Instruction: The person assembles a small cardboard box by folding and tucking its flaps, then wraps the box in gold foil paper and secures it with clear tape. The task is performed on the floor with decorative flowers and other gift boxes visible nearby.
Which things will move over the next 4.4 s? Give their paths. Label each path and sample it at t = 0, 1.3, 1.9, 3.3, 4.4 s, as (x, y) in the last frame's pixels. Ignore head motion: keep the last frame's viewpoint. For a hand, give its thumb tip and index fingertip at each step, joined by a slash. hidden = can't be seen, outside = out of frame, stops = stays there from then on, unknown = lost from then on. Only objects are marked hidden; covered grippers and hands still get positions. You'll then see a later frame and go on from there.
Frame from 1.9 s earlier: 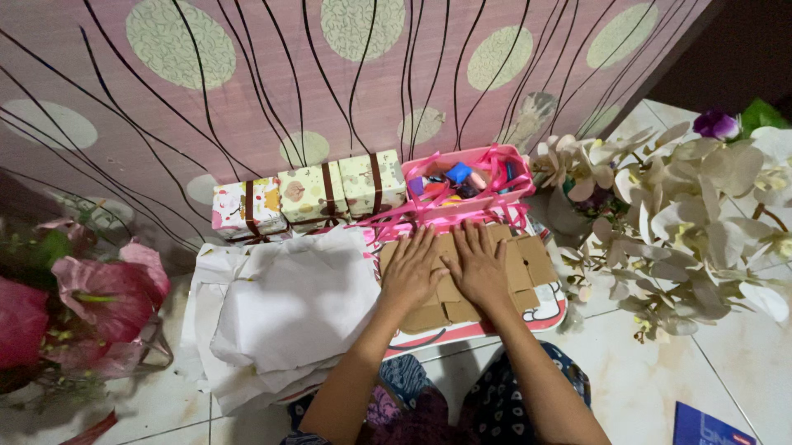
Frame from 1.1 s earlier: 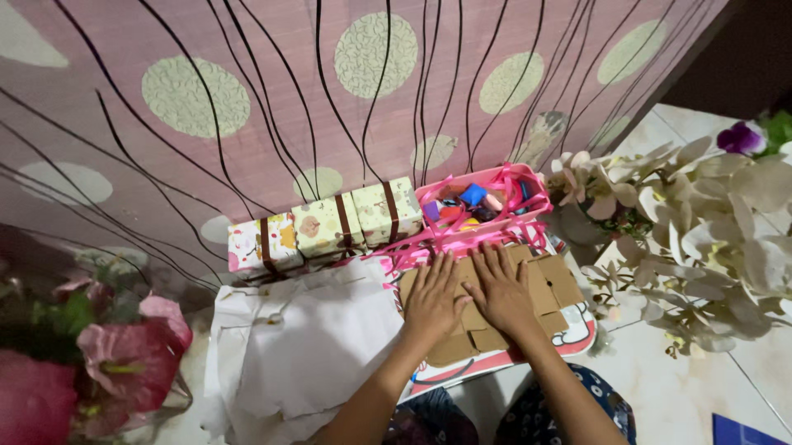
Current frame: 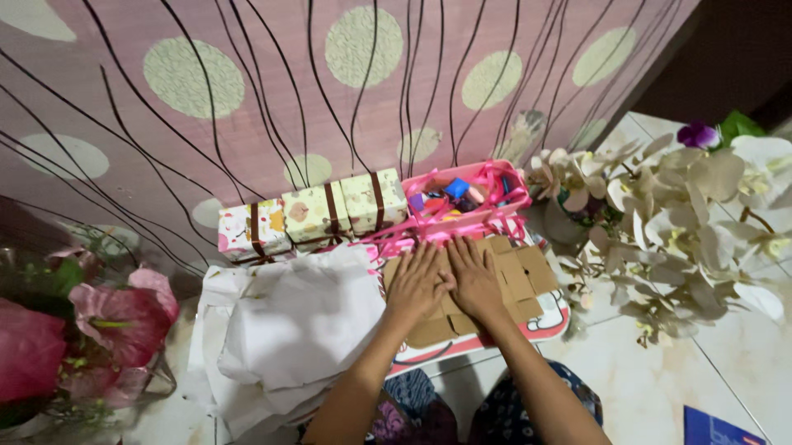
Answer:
left hand: (451, 285)/(438, 247) (450, 283)/(432, 243) (449, 284)/(433, 242) (445, 275)/(446, 254) (459, 296)/(464, 263)
right hand: (441, 274)/(452, 242) (457, 263)/(464, 239) (462, 261)/(467, 236) (481, 270)/(470, 248) (470, 285)/(472, 259)

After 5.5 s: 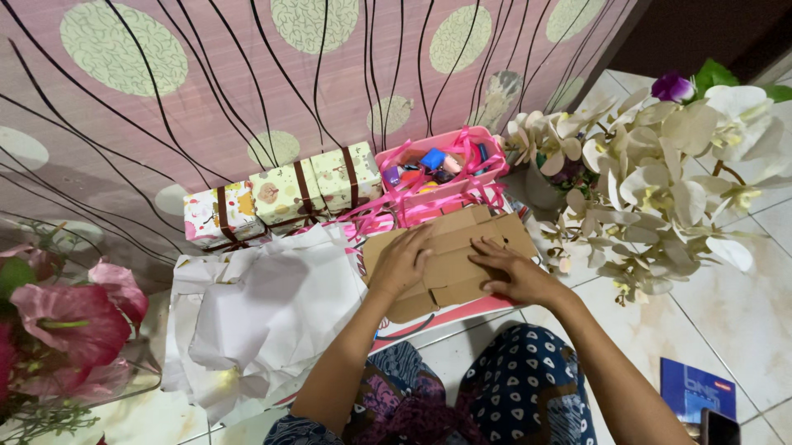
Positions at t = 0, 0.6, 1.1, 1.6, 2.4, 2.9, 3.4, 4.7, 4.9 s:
left hand: (429, 251)/(430, 223) (428, 251)/(434, 236) (424, 246)/(431, 233) (424, 246)/(432, 230) (448, 237)/(453, 225) (450, 225)/(466, 218) (463, 221)/(462, 219) (439, 227)/(442, 219) (437, 223)/(441, 214)
right hand: (484, 293)/(468, 254) (496, 297)/(469, 257) (486, 274)/(472, 259) (467, 255)/(483, 209) (490, 240)/(507, 208) (486, 237)/(479, 223) (484, 240)/(477, 223) (487, 272)/(478, 262) (453, 294)/(455, 271)

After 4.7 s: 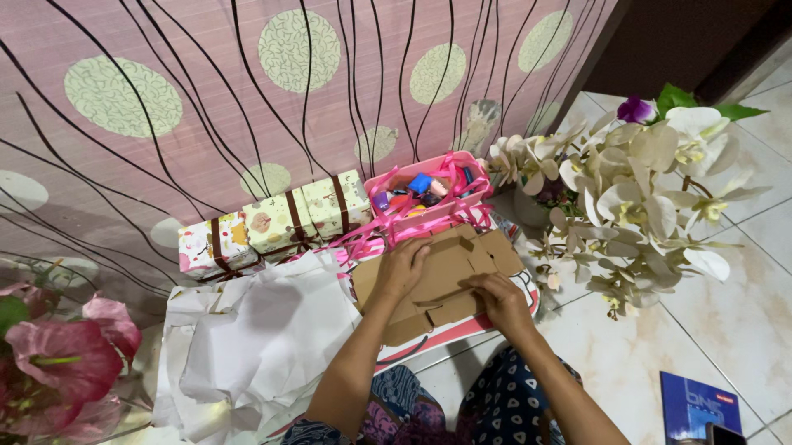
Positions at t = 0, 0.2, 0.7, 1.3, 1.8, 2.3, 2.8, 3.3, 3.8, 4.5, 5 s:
left hand: (426, 249)/(429, 240) (424, 244)/(427, 236) (414, 241)/(422, 233) (414, 242)/(423, 237) (412, 242)/(422, 236) (402, 277)/(424, 244) (420, 258)/(422, 252) (429, 252)/(425, 241) (466, 268)/(464, 241) (473, 291)/(446, 230) (471, 294)/(446, 230)
right hand: (474, 290)/(465, 280) (441, 313)/(442, 290) (435, 304)/(430, 288) (444, 320)/(438, 301) (443, 283)/(439, 274) (442, 273)/(439, 263) (443, 274)/(440, 265) (504, 275)/(499, 261) (499, 263)/(503, 242) (488, 272)/(505, 236) (471, 270)/(471, 252)

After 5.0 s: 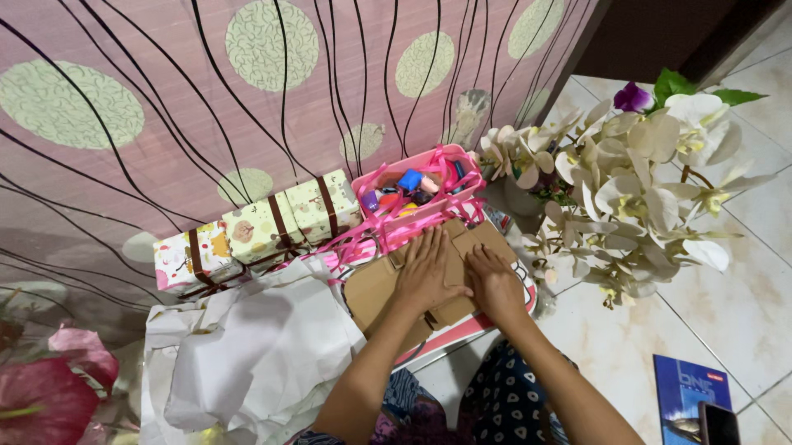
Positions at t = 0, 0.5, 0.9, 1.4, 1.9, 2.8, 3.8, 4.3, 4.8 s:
left hand: (471, 297)/(442, 230) (473, 296)/(441, 227) (435, 275)/(436, 219) (434, 262)/(432, 219) (436, 262)/(452, 246) (387, 269)/(386, 252) (425, 322)/(407, 265) (412, 304)/(397, 259) (464, 309)/(456, 256)
right hand: (470, 272)/(469, 253) (494, 247)/(492, 240) (456, 262)/(457, 261) (462, 251)/(469, 237) (455, 282)/(454, 247) (442, 296)/(444, 255) (445, 287)/(447, 247) (457, 278)/(455, 246) (514, 245)/(514, 226)

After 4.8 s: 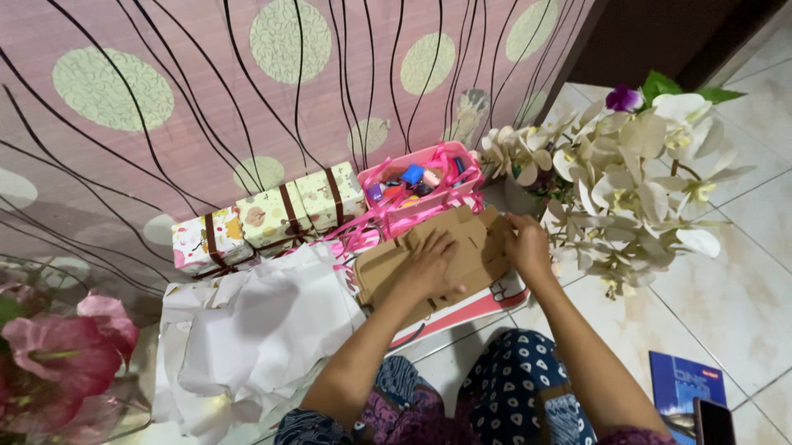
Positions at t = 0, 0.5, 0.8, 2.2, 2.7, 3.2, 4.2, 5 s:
left hand: (460, 292)/(453, 242) (466, 298)/(451, 236) (442, 264)/(438, 228) (421, 237)/(438, 225) (441, 237)/(438, 223) (443, 237)/(437, 222) (444, 240)/(439, 218) (432, 251)/(437, 218)
right hand: (509, 232)/(509, 214) (480, 243)/(480, 229) (505, 229)/(502, 212) (474, 284)/(462, 271) (462, 272)/(479, 223) (479, 264)/(478, 211) (504, 238)/(507, 212) (497, 233)/(494, 219)

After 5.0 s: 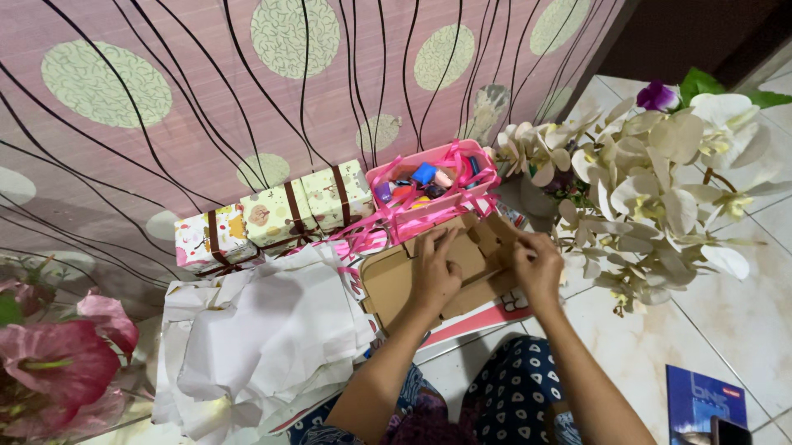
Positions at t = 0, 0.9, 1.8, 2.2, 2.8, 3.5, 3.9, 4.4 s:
right hand: (516, 245)/(515, 230) (505, 243)/(501, 229) (509, 232)/(509, 226) (512, 239)/(505, 221) (499, 239)/(476, 228) (485, 240)/(481, 229) (484, 234)/(481, 226) (482, 230)/(476, 211)

